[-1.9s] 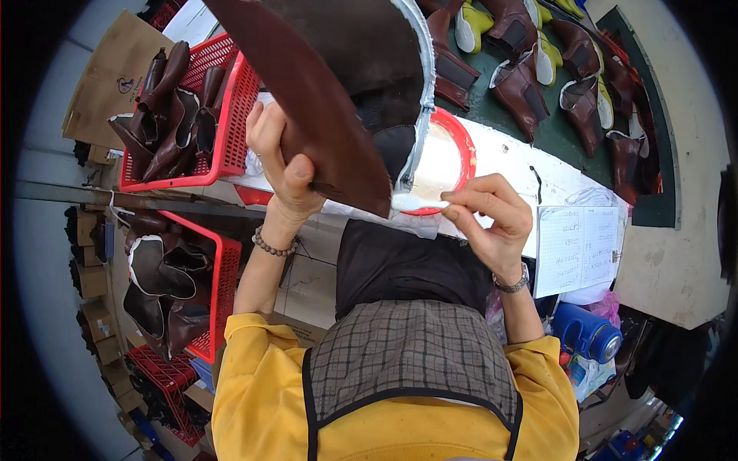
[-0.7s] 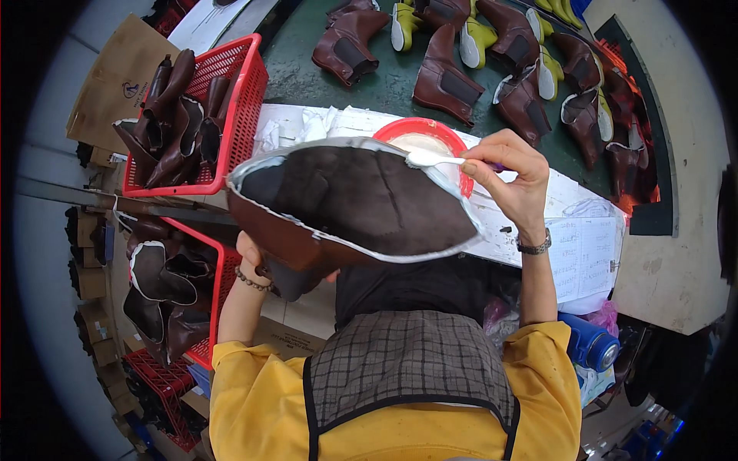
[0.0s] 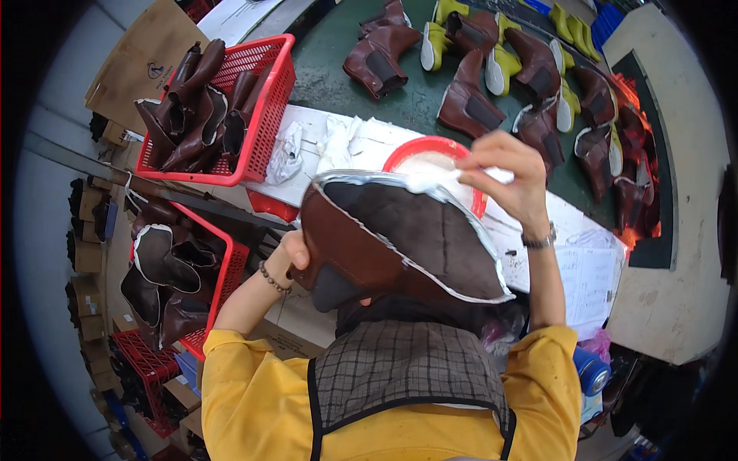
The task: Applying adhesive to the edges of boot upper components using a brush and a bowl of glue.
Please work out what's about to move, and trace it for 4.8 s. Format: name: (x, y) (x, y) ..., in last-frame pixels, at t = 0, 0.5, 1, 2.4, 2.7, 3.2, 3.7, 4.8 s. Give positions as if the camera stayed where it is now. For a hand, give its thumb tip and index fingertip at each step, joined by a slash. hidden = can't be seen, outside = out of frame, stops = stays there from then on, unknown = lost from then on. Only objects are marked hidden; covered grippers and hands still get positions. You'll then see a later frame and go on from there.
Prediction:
white and purple glue toothbrush: (455, 176) (526, 186) (526, 195) (531, 184) (528, 183) (494, 193) (486, 191) (493, 197)
brown leather boot upper: (392, 242) (327, 26) (332, 44) stops
brown leather boot upper: (165, 259) (165, 259) (165, 259) (165, 259) (165, 259) (154, 274) (370, 246) (359, 164)
left hand: (290, 245)/(380, 208) (298, 45)/(314, 34) (313, 59)/(310, 61) (425, 104)/(434, 77) (155, 254)/(132, 262) (149, 269)/(139, 266) (380, 217)/(382, 198) (358, 220)/(339, 148)
right hand: (461, 179)/(463, 163) (523, 196)/(517, 196) (521, 201)/(516, 201) (527, 192)/(524, 190) (524, 188)/(519, 189) (504, 198)/(506, 191) (498, 195)/(499, 182) (498, 208)/(500, 203)

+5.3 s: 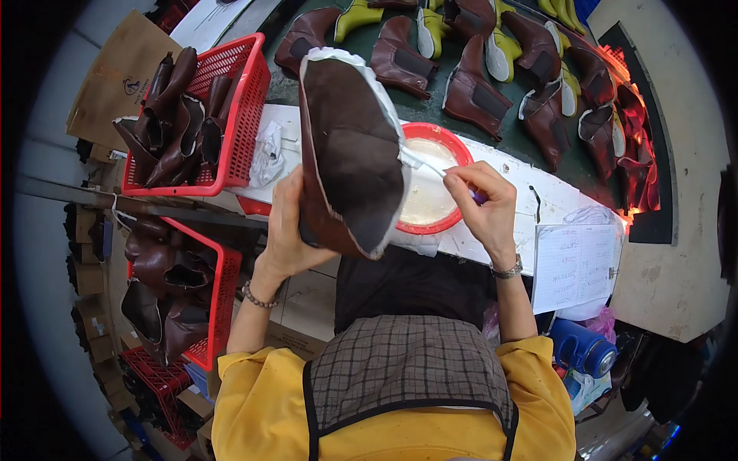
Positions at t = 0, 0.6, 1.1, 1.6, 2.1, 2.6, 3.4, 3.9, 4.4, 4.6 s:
white and purple glue toothbrush: (444, 175) (447, 183) (454, 185) (455, 176) (447, 168) (381, 157) (493, 154) (492, 161) (497, 178) (494, 176)
brown leather boot upper: (349, 156) (329, 119) (351, 108) (323, 208) (335, 214) (386, 249) (293, 144) (276, 46) outside outside
left hand: (341, 237)/(297, 173) (339, 192)/(279, 180) (339, 190)/(305, 138) (271, 238)/(267, 147) (283, 230)/(290, 152) (330, 225)/(341, 159) (244, 195)/(274, 152) (251, 74)/(267, 62) outside (319, 4)/outside
right hand: (450, 177)/(450, 170) (456, 192)/(460, 176) (461, 195)/(460, 187) (454, 173)/(456, 164) (451, 170)/(453, 160) (409, 156)/(406, 143) (491, 162)/(483, 157) (493, 169)/(487, 169) (494, 186)/(491, 185) (491, 185)/(489, 184)

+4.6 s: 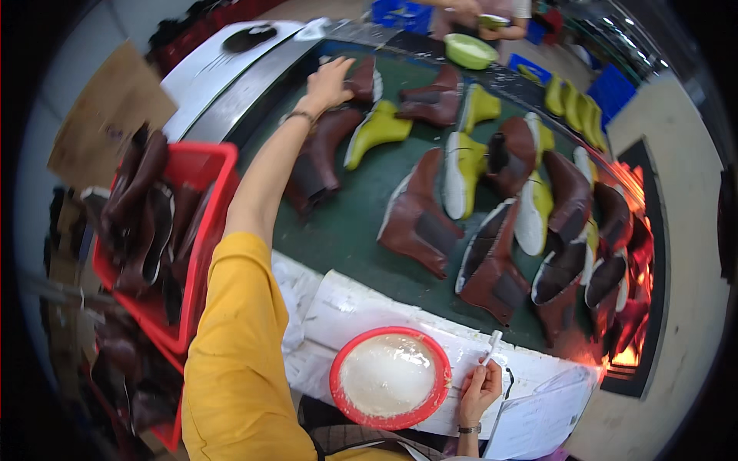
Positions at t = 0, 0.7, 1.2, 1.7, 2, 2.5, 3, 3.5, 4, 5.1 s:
white and purple glue toothbrush: (488, 356) (489, 345) (451, 379) (444, 390) (405, 404) (410, 418) (410, 389) (445, 379) (420, 392) (414, 424)
brown leather boot upper: (362, 81) (369, 114) stops
brown leather boot upper: (141, 175) (143, 156) (268, 362) (276, 361) (301, 428) (308, 423) (294, 418) (299, 343) (320, 396) (320, 392)
left hand: (348, 89)/(354, 62) (135, 161)/(139, 138) (260, 334)/(263, 282) (280, 332)/(280, 306) (312, 416)/(315, 395) (309, 399)/(312, 375) (308, 399)/(319, 365) (299, 375)/(280, 322) (298, 420)/(261, 397) (308, 399)/(247, 411)
right hand: (481, 366)/(479, 363) (479, 358)/(481, 350) (463, 384)/(465, 375) (451, 395)/(455, 387) (421, 409)/(423, 403) (413, 422)/(417, 416) (423, 402)/(428, 390) (449, 389)/(453, 383) (423, 395)/(427, 387) (418, 430)/(422, 424)

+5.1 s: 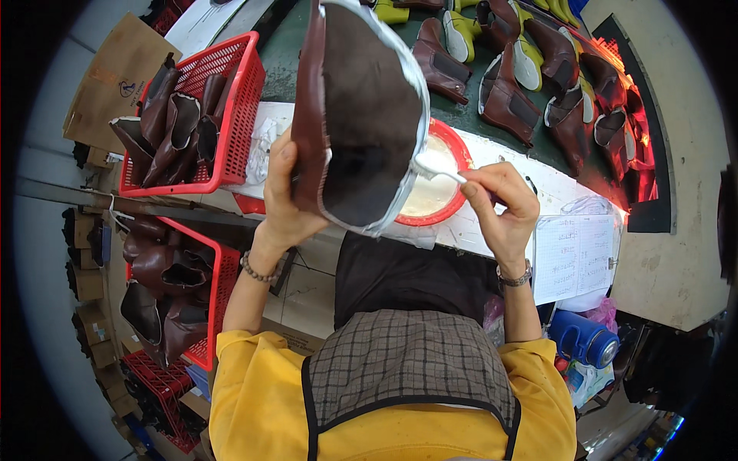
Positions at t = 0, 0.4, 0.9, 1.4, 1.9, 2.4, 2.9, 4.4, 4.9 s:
white and purple glue toothbrush: (457, 179) (456, 133) (454, 155) (443, 155) (385, 137) (463, 159) (497, 151) (499, 156) (494, 148)
brown leather boot upper: (360, 115) (353, 195) (324, 207) (338, 206) (384, 228) (320, 175) (267, 86) (278, 49) (278, 49)
brown leather boot upper: (158, 100) (158, 100) (158, 100) (158, 100) (158, 100) (158, 100) (158, 100) (158, 100) (144, 116)
left hand: (348, 193)/(291, 145) (318, 266)/(275, 197) (266, 262)/(304, 215) (248, 230)/(316, 183) (304, 221)/(363, 170) (254, 238)/(304, 180) (230, 114)/(275, 88) (311, 75)/(294, 58) (152, 128)/(148, 136)
right hand: (463, 187)/(465, 175) (465, 144)/(465, 138) (464, 162)/(468, 152) (459, 159)/(461, 149) (408, 137)/(408, 123) (470, 162)/(474, 152) (494, 159)/(489, 159) (497, 163)/(492, 161) (493, 155)/(488, 158)

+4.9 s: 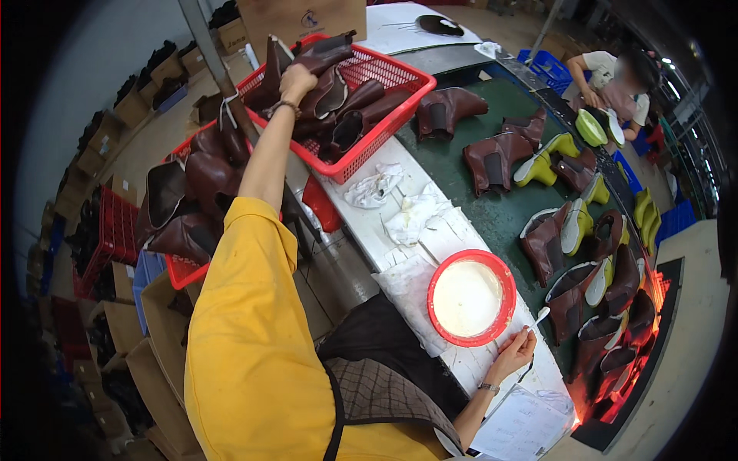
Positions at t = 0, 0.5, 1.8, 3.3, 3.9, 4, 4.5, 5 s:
white and purple glue toothbrush: (533, 326) (524, 323) (513, 303) (502, 315) (519, 287) (527, 285) (485, 315) (495, 305)
brown leather boot upper: (317, 58) (385, 44) (461, 287) (411, 215) (462, 277) (466, 272) (479, 215) (477, 217)
left hand: (311, 72)/(301, 73) (327, 24)/(331, 13) (459, 252)/(465, 241) (369, 260)/(394, 192) (382, 315)/(429, 251) (385, 316)/(429, 248) (429, 254)/(435, 242) (408, 256)/(439, 180)
right hand: (528, 331)/(523, 329) (526, 335)/(528, 328) (510, 313)/(520, 306) (504, 324)/(508, 322) (519, 296)/(523, 293) (525, 292)/(531, 287) (484, 323)/(498, 316) (498, 314)/(500, 311)

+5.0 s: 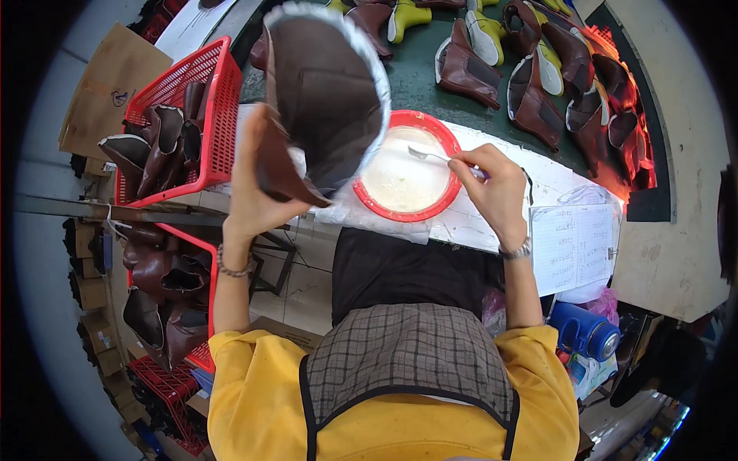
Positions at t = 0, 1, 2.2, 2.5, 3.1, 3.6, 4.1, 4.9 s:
white and purple glue toothbrush: (447, 161) (411, 136) (487, 156) (467, 178) (461, 186) (451, 168) (504, 199) (512, 213)
brown leather boot upper: (323, 104) (356, 217) (286, 92) outside outside stops
left hand: (317, 194)/(270, 108) (272, 203)/(296, 163) (242, 128)/(263, 96) (277, 1)/outside (301, 9)/outside (271, 0)/(267, 15) (312, 195)/(316, 205) (444, 208)/(454, 152)
right hand: (457, 167)/(458, 163) (433, 135)/(433, 123) (486, 157)/(482, 161) (478, 172)/(474, 178) (470, 180)/(468, 186) (461, 163)/(462, 161) (512, 211)/(521, 211) (436, 240)/(476, 153)

